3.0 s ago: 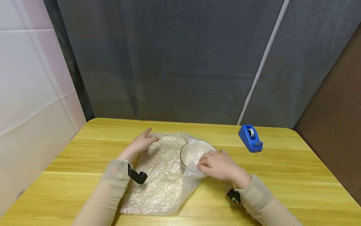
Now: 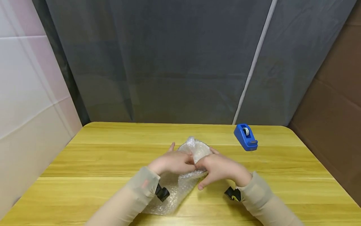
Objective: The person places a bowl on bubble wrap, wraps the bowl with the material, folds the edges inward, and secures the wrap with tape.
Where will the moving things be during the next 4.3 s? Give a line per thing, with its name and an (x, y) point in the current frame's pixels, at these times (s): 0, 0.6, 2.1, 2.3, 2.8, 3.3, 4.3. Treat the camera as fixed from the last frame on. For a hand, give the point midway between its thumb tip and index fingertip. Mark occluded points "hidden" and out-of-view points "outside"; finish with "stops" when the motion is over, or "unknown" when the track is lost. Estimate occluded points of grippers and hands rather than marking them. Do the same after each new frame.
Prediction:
clear bubble wrap sheet: (179, 178) (175, 179) (185, 172) (189, 166) (191, 158) (193, 154) (194, 154)
left hand: (188, 167) (163, 153) (174, 175) (173, 173) (175, 162) (181, 153) (183, 165)
right hand: (188, 179) (188, 176) (186, 175) (186, 176) (188, 180) (185, 172) (186, 165)

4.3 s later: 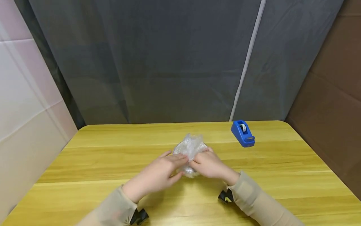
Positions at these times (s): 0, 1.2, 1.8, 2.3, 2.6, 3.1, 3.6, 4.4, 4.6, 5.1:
left hand: (180, 165) (185, 171) (184, 173) stops
right hand: (183, 165) (184, 173) (187, 163) (248, 133) (248, 147) (241, 150) (245, 149) (251, 157) stops

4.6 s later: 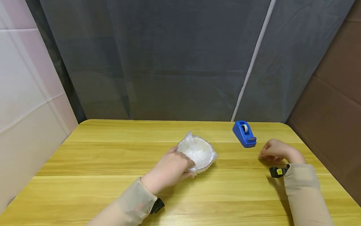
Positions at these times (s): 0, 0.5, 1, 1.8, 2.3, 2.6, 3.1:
strip of clear tape: hidden hidden hidden (256, 137) (258, 130) (257, 134) (224, 135)
right hand: (252, 158) (251, 157) (253, 154) (250, 136) (256, 135) (251, 133) (218, 133)

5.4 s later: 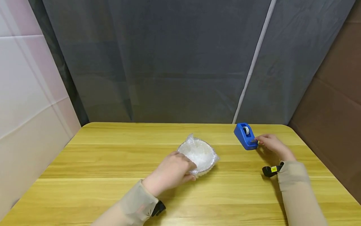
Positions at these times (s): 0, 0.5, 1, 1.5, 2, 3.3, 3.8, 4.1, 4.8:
strip of clear tape: hidden hidden hidden hidden hidden (255, 143) (257, 148) (255, 152) (255, 155)
right hand: (247, 139) (244, 138) (244, 138) (244, 139) (243, 138) (257, 147) (247, 152) (246, 155) (247, 157)

